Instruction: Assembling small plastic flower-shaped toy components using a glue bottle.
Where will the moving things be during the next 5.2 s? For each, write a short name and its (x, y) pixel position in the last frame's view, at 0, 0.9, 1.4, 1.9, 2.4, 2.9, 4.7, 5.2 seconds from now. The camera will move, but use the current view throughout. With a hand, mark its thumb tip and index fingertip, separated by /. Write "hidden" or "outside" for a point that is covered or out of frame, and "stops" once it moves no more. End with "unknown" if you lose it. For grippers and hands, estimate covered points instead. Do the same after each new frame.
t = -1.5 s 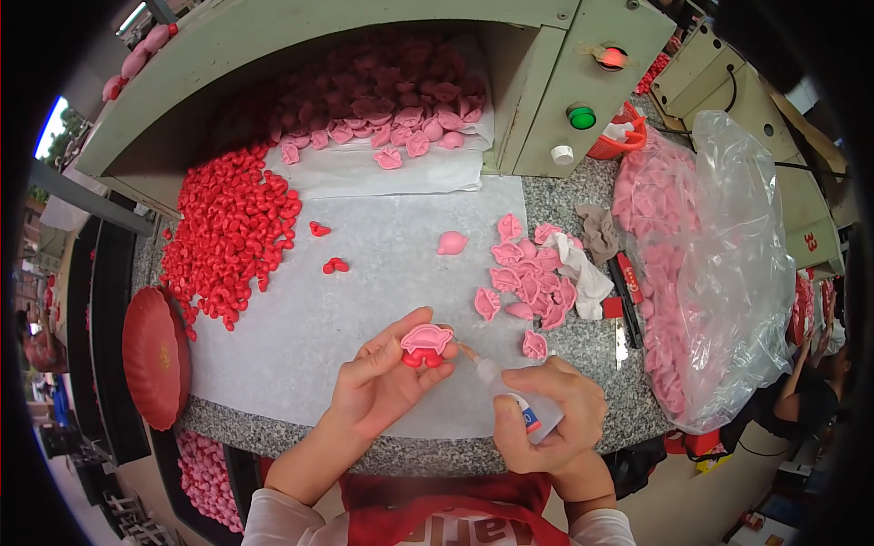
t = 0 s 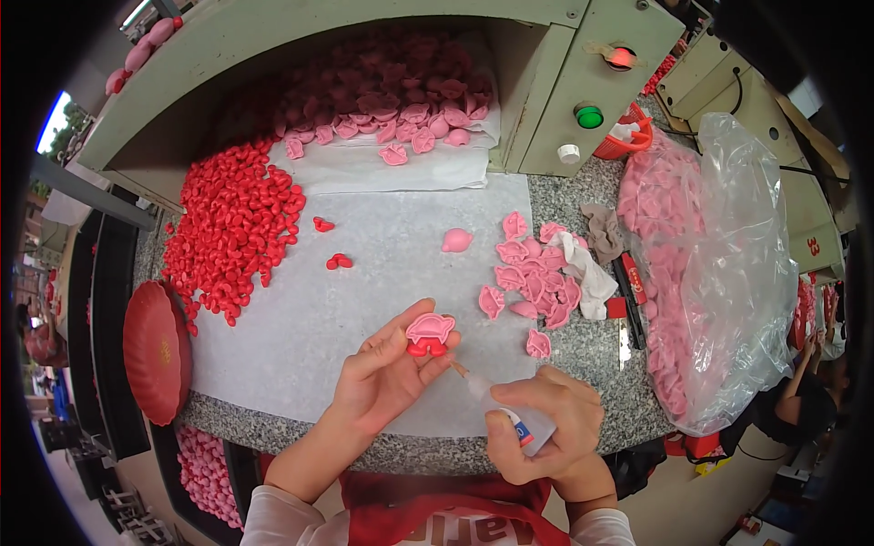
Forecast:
small clear glue bottle: (516, 419) (528, 418) (629, 344) (620, 338) stops
pink toy half with red feet: (429, 333) (443, 335) (434, 329) (434, 332) (439, 331) (446, 337) (429, 319) (445, 334)
pink plastic half shell: (538, 344) (538, 344) (538, 344) (536, 346) (480, 378) (485, 378) (490, 387) (497, 374)
left hand: (395, 330)/(429, 300) (404, 330)/(436, 300) (399, 324)/(434, 301) (402, 327)/(437, 304) (404, 327)/(442, 304) (414, 338)/(446, 304) (400, 319)/(426, 289) (417, 336)/(440, 301)
right hand: (496, 410)/(509, 387) (508, 407)/(518, 379) (618, 351)/(632, 340) (542, 357)/(552, 340) (499, 383)/(513, 358) (493, 379)/(507, 361) (514, 387)/(512, 372) (506, 381)/(513, 361)

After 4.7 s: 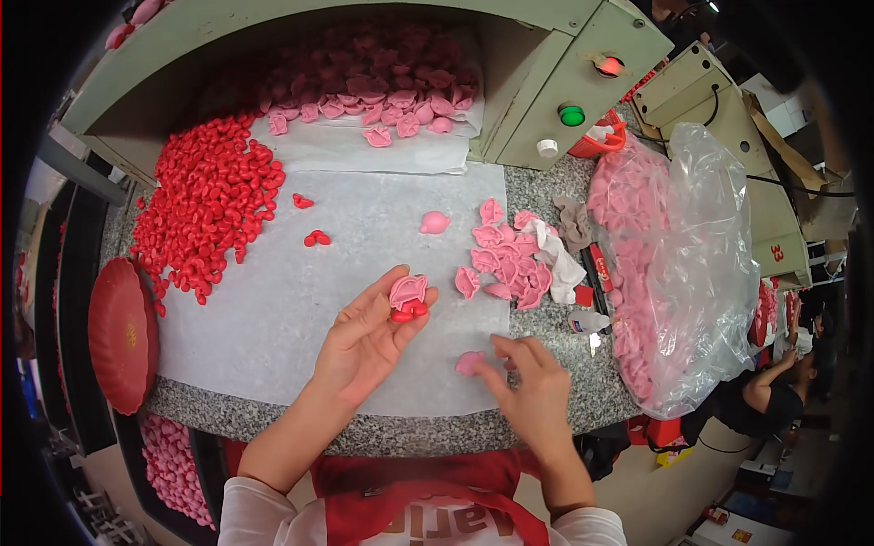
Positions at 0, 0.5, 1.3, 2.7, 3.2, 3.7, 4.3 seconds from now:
pink toy half with red feet: (408, 296) (425, 310) (430, 328) (437, 338) (440, 343) (435, 361) (434, 365)
pink plastic half shell: (470, 363) (478, 349) (444, 334) (437, 350) (446, 359) (441, 376) (434, 380)
left hand: (381, 294)/(405, 267) (398, 312)/(419, 279) (424, 351)/(426, 303) (427, 366)/(432, 312) (429, 374)/(436, 319) (426, 391)/(434, 337) (432, 388)/(433, 346)
right hand: (488, 368)/(486, 352) (481, 361)/(488, 341) (441, 355)/(464, 321) (430, 376)/(454, 323) (430, 377)/(448, 330) (421, 397)/(446, 357) (431, 405)/(448, 359)

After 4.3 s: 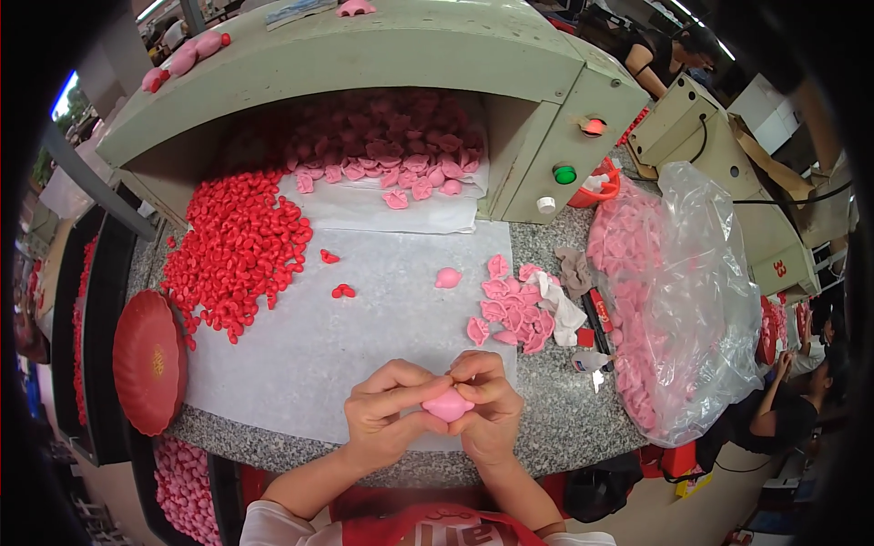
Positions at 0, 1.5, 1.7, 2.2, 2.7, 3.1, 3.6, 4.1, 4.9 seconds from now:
pink toy half with red feet: (448, 400) (443, 390) (437, 384) (433, 384) (443, 378) (439, 378) (436, 372) (439, 383) (436, 377)
pink plastic half shell: (448, 408) (439, 394) (430, 387) (426, 381) (434, 382) (429, 381) (425, 376) (431, 386) (429, 383)
left hand: (447, 421)/(447, 383) (446, 398)/(442, 365) (442, 403)/(436, 365) (413, 382)/(451, 370) (423, 379)/(443, 366) (419, 374)/(433, 369) (423, 384)/(438, 349) (430, 403)/(441, 365) (420, 384)/(436, 359)
right hand: (445, 434)/(460, 394) (438, 409)/(450, 378) (434, 417)/(449, 376) (422, 406)/(438, 365) (434, 402)/(445, 357) (424, 398)/(436, 356) (426, 404)/(439, 340) (408, 410)/(432, 342) (403, 395)/(429, 341)

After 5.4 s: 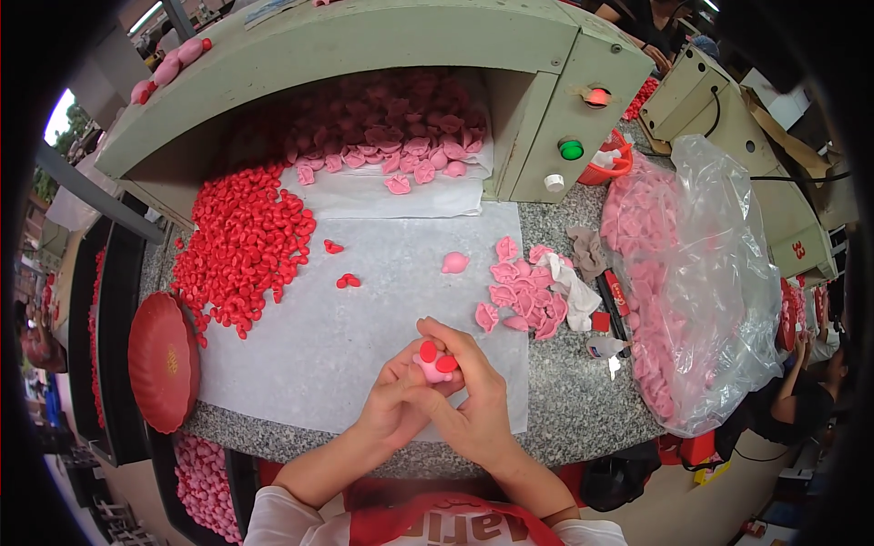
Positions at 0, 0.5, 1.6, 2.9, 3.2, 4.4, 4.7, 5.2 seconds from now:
pink toy half with red feet: (436, 360) (421, 352) (442, 365) (452, 356) (452, 364) (458, 370) (453, 375) (450, 365)
pink plastic half shell: (434, 370) (420, 363) (435, 371) (444, 361) (447, 369) (460, 376) (455, 380) (454, 372)
left hand: (413, 366)/(441, 343) (390, 358)/(426, 339) (452, 395)/(437, 348) (420, 356)/(437, 339) (428, 367)/(438, 338) (453, 389)/(450, 371) (448, 390)/(442, 382) (441, 383)/(444, 372)
right hand: (409, 387)/(433, 325) (420, 373)/(446, 360) (457, 381)/(445, 339) (433, 378)/(452, 340) (441, 390)/(456, 343) (472, 386)/(465, 347) (459, 399)/(461, 358) (460, 383)/(455, 345)

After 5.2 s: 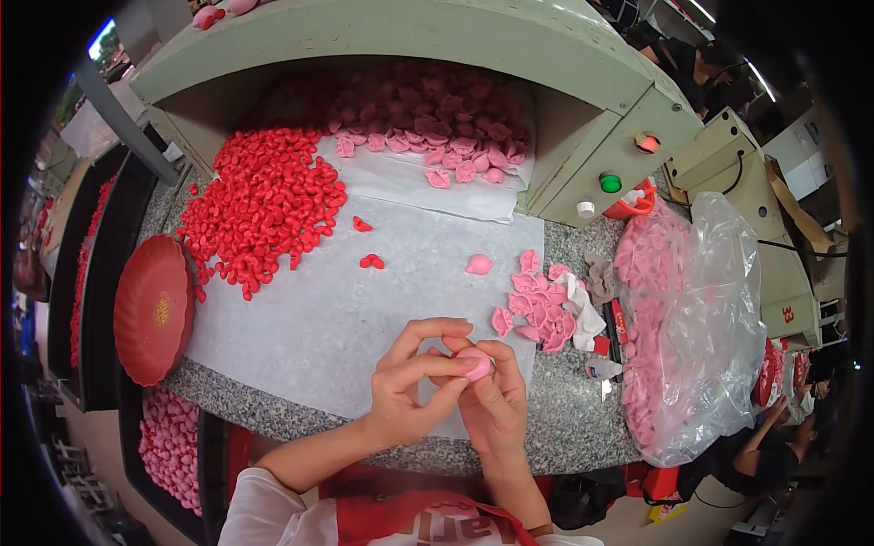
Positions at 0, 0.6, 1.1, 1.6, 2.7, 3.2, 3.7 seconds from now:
small clear glue bottle: (602, 367) (602, 367) (602, 367) (603, 368) (528, 451) (527, 448) hidden
left hand: (460, 377)/(469, 365) (461, 371)/(467, 360) (448, 348)/(467, 327) (448, 346)/(489, 334) (458, 365)/(488, 339) unknown
right hand: (479, 380)/(479, 342) (476, 379)/(479, 341) (520, 396)/(545, 371) (593, 370)/(614, 359) (507, 442)/(532, 420) (505, 439)/(530, 417) unknown

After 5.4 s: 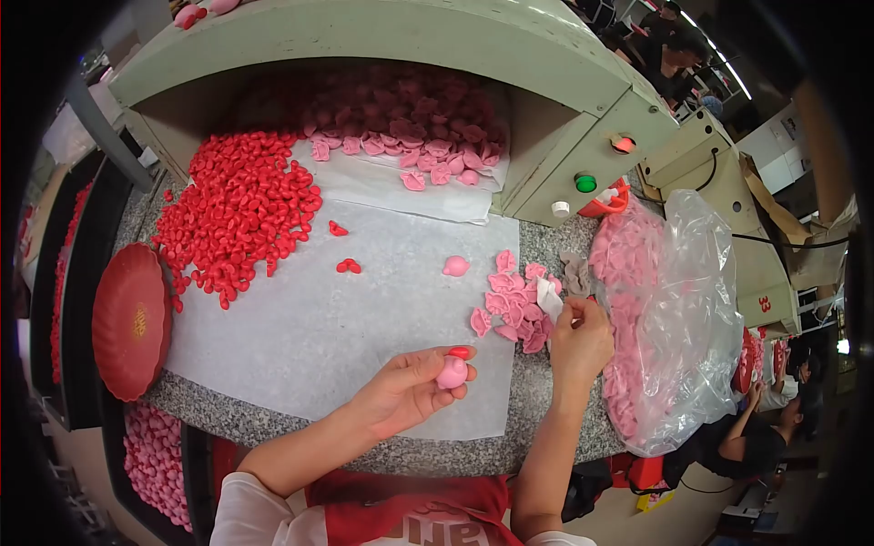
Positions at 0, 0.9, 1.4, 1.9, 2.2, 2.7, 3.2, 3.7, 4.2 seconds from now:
pink toy half with red feet: (453, 366) (454, 386) (452, 383) (446, 387) (446, 389) (447, 391) (450, 389) (451, 385) (444, 365)
pink plastic half shell: (452, 374) (451, 393) (452, 390) (446, 393) (446, 395) (447, 396) (451, 394) (448, 392) (442, 372)
white cloth rag: (550, 299) (476, 331) (535, 259) (535, 259) (535, 259) (535, 259) (535, 259) (535, 259) (539, 250)
left hand: (432, 351)/(466, 351) (441, 374)/(473, 362) (438, 363)/(468, 372) (440, 375)/(461, 376) (441, 382)/(460, 378) (445, 384)/(462, 381) (449, 381)/(477, 366) (444, 378)/(463, 370) (439, 358)/(465, 352)
right hand: (565, 310)/(574, 301) (496, 345)/(502, 333) (467, 382)/(453, 368) (460, 388)/(445, 375) (459, 392)/(448, 380) (460, 395)/(449, 380) (465, 390)/(450, 377) (459, 392)/(448, 369) (533, 261)/(540, 260)

